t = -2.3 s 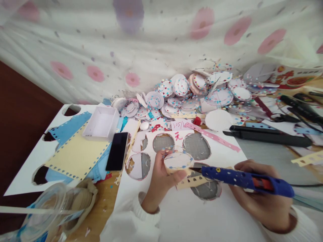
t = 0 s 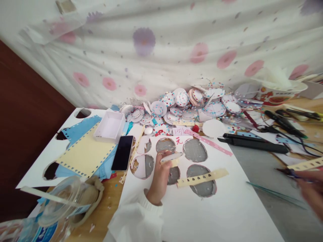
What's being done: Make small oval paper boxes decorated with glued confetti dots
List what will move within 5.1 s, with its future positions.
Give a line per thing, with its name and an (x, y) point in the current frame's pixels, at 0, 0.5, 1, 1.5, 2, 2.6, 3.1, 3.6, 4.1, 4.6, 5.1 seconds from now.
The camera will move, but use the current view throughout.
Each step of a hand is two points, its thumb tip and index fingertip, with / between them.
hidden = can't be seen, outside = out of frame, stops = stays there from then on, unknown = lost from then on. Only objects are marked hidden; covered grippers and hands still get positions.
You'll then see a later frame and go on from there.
oval white paper box with confetti dots: (172, 158) (171, 158) (175, 161) (181, 164) (181, 164) (182, 164) (182, 165) (182, 166) (183, 166) stops
blue hot glue gun: (274, 174) (298, 174) stops
yellow paper strip with heart cutouts: (202, 178) (192, 180) (203, 168) (200, 169) (198, 170) (195, 171) (194, 172) (193, 173) stops
left hand: (170, 161)/(169, 153) (170, 161)/(169, 153) (177, 166)/(170, 154) (184, 171)/(175, 154) (184, 172)/(176, 155) (190, 174)/(176, 155) (188, 175)/(176, 155) (189, 177)/(177, 155) (191, 178)/(178, 156) (193, 184)/(182, 157) (193, 182)/(181, 157)

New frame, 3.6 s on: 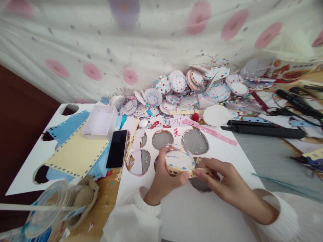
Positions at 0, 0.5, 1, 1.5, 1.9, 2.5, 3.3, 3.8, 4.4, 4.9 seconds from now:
oval white paper box with confetti dots: (180, 161) (181, 162) (183, 164) (182, 164) (182, 165) (183, 163) (185, 171) (186, 179) (187, 187) (189, 170)
yellow paper strip with heart cutouts: (191, 173) (191, 175) (192, 177) (191, 178) (192, 179) (195, 175) (195, 187) (197, 198) (205, 203) (212, 176)
left hand: (188, 174)/(173, 150) (189, 175)/(175, 151) (192, 182)/(179, 152) (192, 180)/(178, 152) (192, 182)/(179, 155) (180, 167)/(179, 149) (174, 172)/(186, 150) (168, 182)/(188, 158) (159, 160)/(191, 152) (195, 198)/(180, 151)
right hand: (194, 169)/(203, 180) (194, 169)/(203, 181) (196, 169)/(207, 182) (194, 173)/(205, 185) (194, 175)/(203, 186) (202, 169)/(205, 175) (203, 174)/(208, 180) (205, 188)/(206, 174) (205, 215)/(186, 164) (197, 191)/(194, 154)

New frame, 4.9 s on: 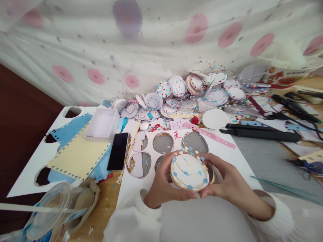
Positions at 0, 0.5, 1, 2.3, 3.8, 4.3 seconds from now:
oval white paper box with confetti dots: (189, 172) (188, 172) (180, 168) (186, 177) (192, 170) (186, 165)
yellow paper strip with heart cutouts: (211, 178) (210, 180) (202, 184) (198, 198) (205, 174) (197, 171)
right hand: (197, 192)/(194, 157) (196, 194)/(193, 159) (209, 177)/(213, 172) (204, 174)/(194, 162) (197, 191)/(201, 160) (206, 167)/(201, 173)

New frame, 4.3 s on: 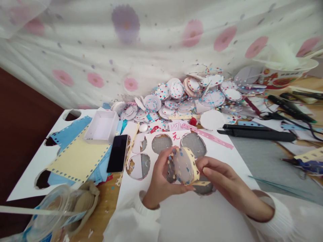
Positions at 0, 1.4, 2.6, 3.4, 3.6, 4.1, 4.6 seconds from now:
yellow paper strip with heart cutouts: (195, 171) (197, 176) (195, 172) (195, 171) (198, 169) (181, 204) (176, 204)
left hand: (194, 191)/(175, 148) (198, 193)/(180, 152) (195, 190)/(184, 154) (192, 190)/(189, 156) (191, 190)/(189, 156) (190, 182)/(177, 151) (198, 193)/(182, 152)
right hand: (203, 167)/(199, 173) (203, 178)/(200, 181) (196, 180)/(203, 177) (193, 180)/(202, 176) (196, 175)/(205, 174) (207, 166)/(203, 173) (196, 174)/(205, 184)

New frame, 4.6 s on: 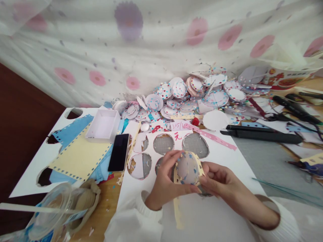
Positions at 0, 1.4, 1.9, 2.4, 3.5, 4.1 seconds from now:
oval white paper box with confetti dots: (188, 169) (178, 166) (178, 168) (182, 168) (184, 167) (185, 167)
blue hot glue gun: (311, 169) (311, 169) (268, 158) (230, 150) (236, 157) (233, 156)
yellow paper strip with heart cutouts: (178, 205) (192, 203) (190, 206) (188, 206) stops
left hand: (201, 194)/(185, 152) (187, 181)/(175, 151) (188, 185)/(175, 152) (189, 186)/(176, 151) stops

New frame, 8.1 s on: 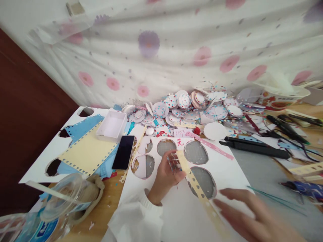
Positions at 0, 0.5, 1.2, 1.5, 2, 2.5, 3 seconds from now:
oval white paper box with confetti dots: (177, 163) (174, 162) (184, 166) (187, 168) (189, 168) (189, 169) (188, 171)
yellow paper strip with heart cutouts: (198, 190) (189, 187) (194, 174) stops
left hand: (187, 172)/(177, 153) (180, 162)/(175, 153) (194, 180)/(180, 155) (196, 183)/(182, 155) (199, 188)/(183, 156) (199, 190)/(185, 156) (194, 188)/(186, 155)

